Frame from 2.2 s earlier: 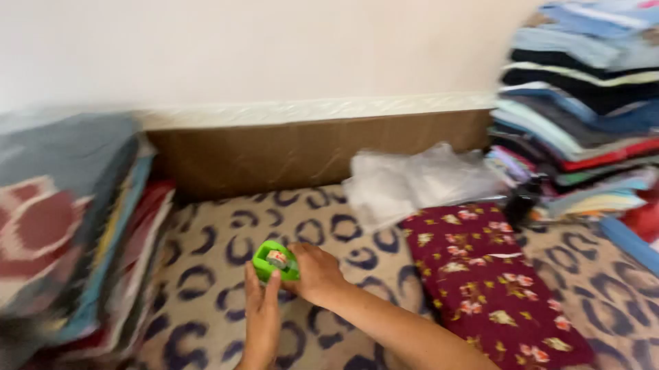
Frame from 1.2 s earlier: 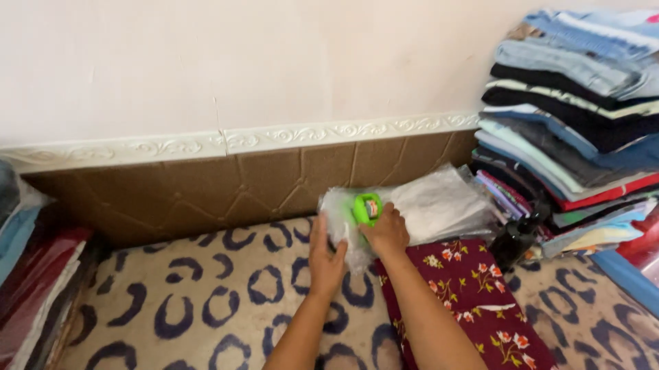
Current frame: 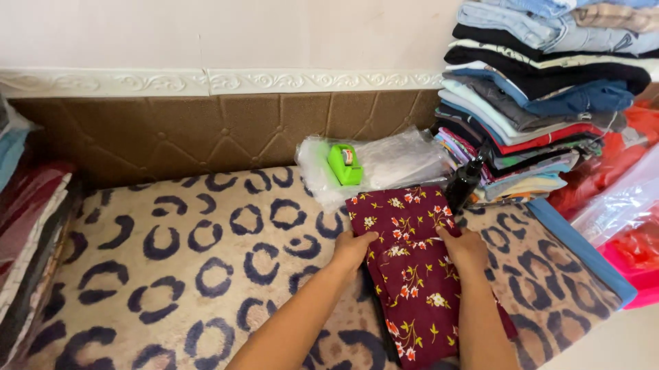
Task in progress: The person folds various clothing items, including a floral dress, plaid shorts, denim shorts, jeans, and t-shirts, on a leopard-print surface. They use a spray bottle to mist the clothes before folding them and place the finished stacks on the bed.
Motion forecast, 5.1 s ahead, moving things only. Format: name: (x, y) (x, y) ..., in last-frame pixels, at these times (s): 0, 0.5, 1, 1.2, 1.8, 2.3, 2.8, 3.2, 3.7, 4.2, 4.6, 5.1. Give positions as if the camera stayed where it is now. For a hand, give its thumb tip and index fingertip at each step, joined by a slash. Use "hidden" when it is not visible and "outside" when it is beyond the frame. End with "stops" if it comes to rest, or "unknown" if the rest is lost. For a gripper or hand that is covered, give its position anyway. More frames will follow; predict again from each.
maroon floral dress: (417, 272) (431, 277) (430, 279) (430, 278) (431, 272) (418, 262) (426, 245) (410, 243) (406, 239) (399, 218) (391, 219) (389, 235)
left hand: (373, 237)/(372, 236) (401, 262)/(411, 238) (406, 259)/(414, 244) (401, 256)/(415, 233) (417, 273)/(423, 258) (380, 235)/(343, 217) (381, 231)/(376, 225) (351, 221)/(331, 208) (349, 237)/(340, 212) (346, 241)/(340, 218) (350, 237)/(346, 215) (350, 238)/(347, 218)
right hand: (438, 229)/(458, 238) (446, 229)/(456, 234) (451, 237)/(456, 234) (452, 236)/(459, 235) (447, 236)/(460, 232) (438, 229)/(455, 229) (440, 223)/(449, 216) (427, 219)/(447, 216) (423, 223)/(436, 219) (427, 228)/(442, 219) (431, 229)/(438, 221) (432, 232)/(441, 224)

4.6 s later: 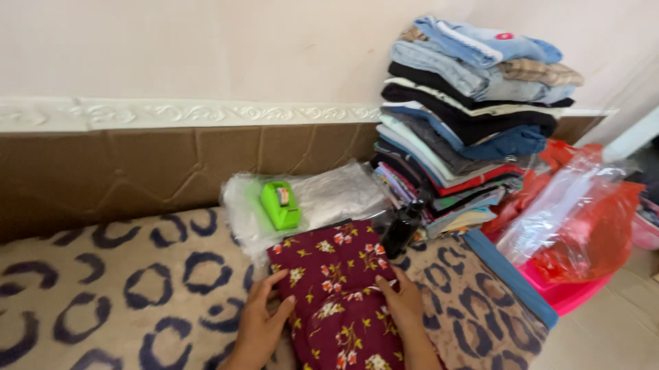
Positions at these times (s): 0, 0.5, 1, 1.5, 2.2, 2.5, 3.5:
maroon floral dress: (340, 303) (338, 315) (353, 290) (377, 258) stops
stack of folded jeans and dark clothes: (472, 103) (472, 103) (472, 103) (493, 111) (463, 108) (469, 112) (485, 108)
light blue denim shorts with pink flower: (489, 43) (489, 43) (489, 43) (489, 43) (483, 45) (487, 50) (474, 48)
brown plaid shorts: (537, 72) (537, 72) (537, 72) (537, 72) (527, 76) (534, 79) (552, 74)
left hand: (291, 303)/(286, 274) (291, 303)/(288, 277) (323, 261)/(313, 233) (460, 85)/(454, 106) (472, 50)/(432, 91) (465, 52)/(423, 91) (463, 67)/(442, 80)
right hand: (380, 280)/(387, 269) (381, 283)/(389, 271) (373, 283)/(380, 268) (377, 288)/(377, 286) (532, 123)/(543, 138) (543, 126)/(544, 137) (567, 116)/(564, 113)

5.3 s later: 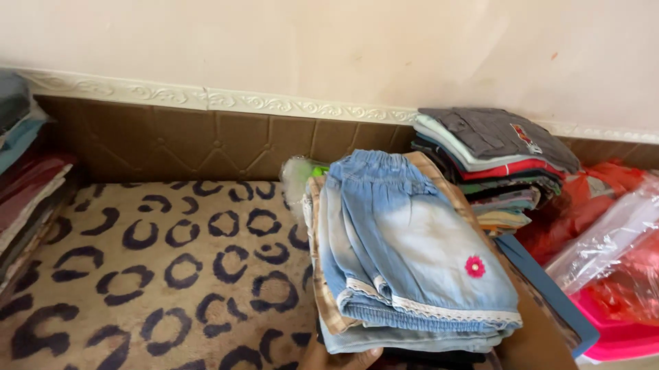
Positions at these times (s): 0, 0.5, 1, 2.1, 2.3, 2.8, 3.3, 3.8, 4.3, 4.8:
stack of folded jeans and dark clothes: (412, 298) (403, 309) (406, 313) (369, 285) stops
light blue denim shorts with pink flower: (417, 247) (414, 279) (413, 283) (413, 283) (413, 283) (413, 274) (412, 277) (419, 262) (426, 260) (434, 265)
brown plaid shorts: (324, 288) (329, 266) (350, 307) (350, 307) (350, 307) (350, 307) (350, 307) (348, 249) (356, 253) (355, 258)
right hand: (449, 166)/(447, 155) (433, 187)/(431, 175) (448, 208)/(439, 195) (420, 191)/(419, 194) (404, 210)/(400, 192) (410, 207)/(418, 197) (399, 227)/(419, 212) (449, 220)/(454, 192) (453, 219)/(454, 200) (451, 223)/(453, 203)

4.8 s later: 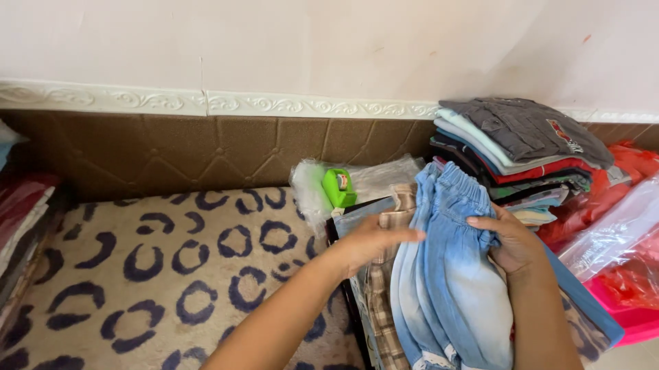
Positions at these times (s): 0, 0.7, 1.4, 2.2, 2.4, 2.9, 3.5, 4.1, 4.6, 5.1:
light blue denim shorts with pink flower: (453, 269) (505, 244) (416, 279) stops
brown plaid shorts: (383, 283) (419, 251) (218, 302) (196, 298) (204, 302) (203, 288) (199, 276) (195, 288) stops
left hand: (407, 238)/(397, 219) (396, 179)/(410, 196) (151, 227)/(169, 215) (128, 267)/(102, 264) (150, 282)/(127, 261) (150, 266)/(125, 243) (195, 281)/(166, 256) outside outside (135, 369)/(132, 356)
right hand: (469, 223)/(468, 200) (558, 206)/(549, 168) (350, 226)/(342, 181) (242, 260)/(257, 239) (248, 259)/(263, 244) (260, 254)/(272, 236) (229, 272)/(240, 242) (191, 338)/(184, 334) (199, 333)/(186, 325) (202, 335)/(191, 336)

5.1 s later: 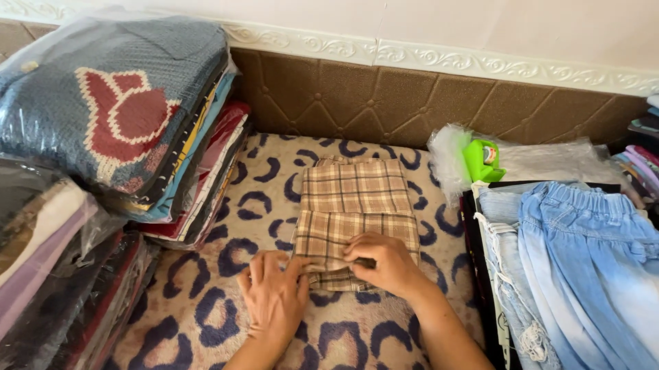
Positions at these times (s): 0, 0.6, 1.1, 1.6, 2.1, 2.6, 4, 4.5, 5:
brown plaid shorts: (357, 223) (356, 225) (355, 217) (348, 230) (344, 220) (346, 221) (347, 225) (359, 218) (362, 141)
left hand: (304, 271)/(302, 261) (316, 274)/(316, 266) (359, 262)/(340, 220) (325, 188)/(316, 173) (320, 163)/(314, 152) (334, 158)/(331, 149) (332, 184)/(316, 170) (355, 186)/(357, 165) (341, 180)/(326, 205)
right hand: (353, 263)/(346, 261) (359, 236)/(353, 232) (366, 222)/(371, 196) (389, 192)/(388, 167) (351, 184)/(351, 186) (349, 181)/(339, 165) (378, 174)/(386, 156) (365, 189)/(365, 129) (423, 131)/(440, 114)

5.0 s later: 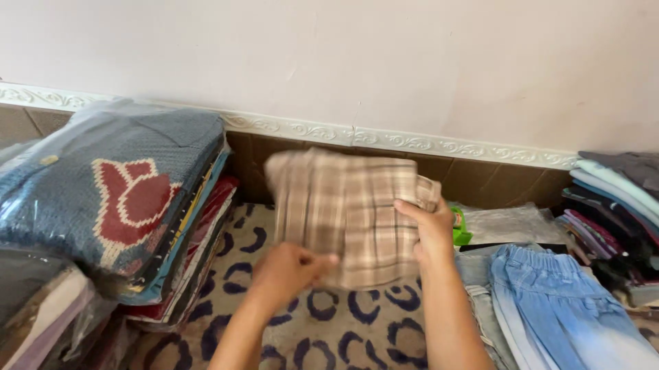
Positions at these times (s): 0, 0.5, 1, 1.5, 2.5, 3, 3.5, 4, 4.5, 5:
brown plaid shorts: (348, 218) (338, 262) (329, 288) (327, 288) (341, 278) (338, 277) (342, 273) (334, 272) stops
black spray bottle: hidden hidden hidden hidden hidden hidden (653, 286) (639, 273) (633, 271) outside
left hand: (331, 257)/(317, 283) (298, 262)/(283, 275) (285, 271)/(272, 282) (288, 274)/(280, 272) (305, 271)/(279, 248) (348, 292)/(322, 263) (342, 288)/(308, 262) (391, 298)/(376, 258) outside/(586, 327) (415, 308)/(407, 269)
right hand: (402, 206)/(415, 191) (394, 250)/(400, 260) (395, 290)/(385, 294) (377, 279)/(367, 286) (384, 282)/(390, 276) (356, 296)/(369, 268) (393, 350)/(397, 310) (641, 245)/outside (638, 259)/(658, 264) outside

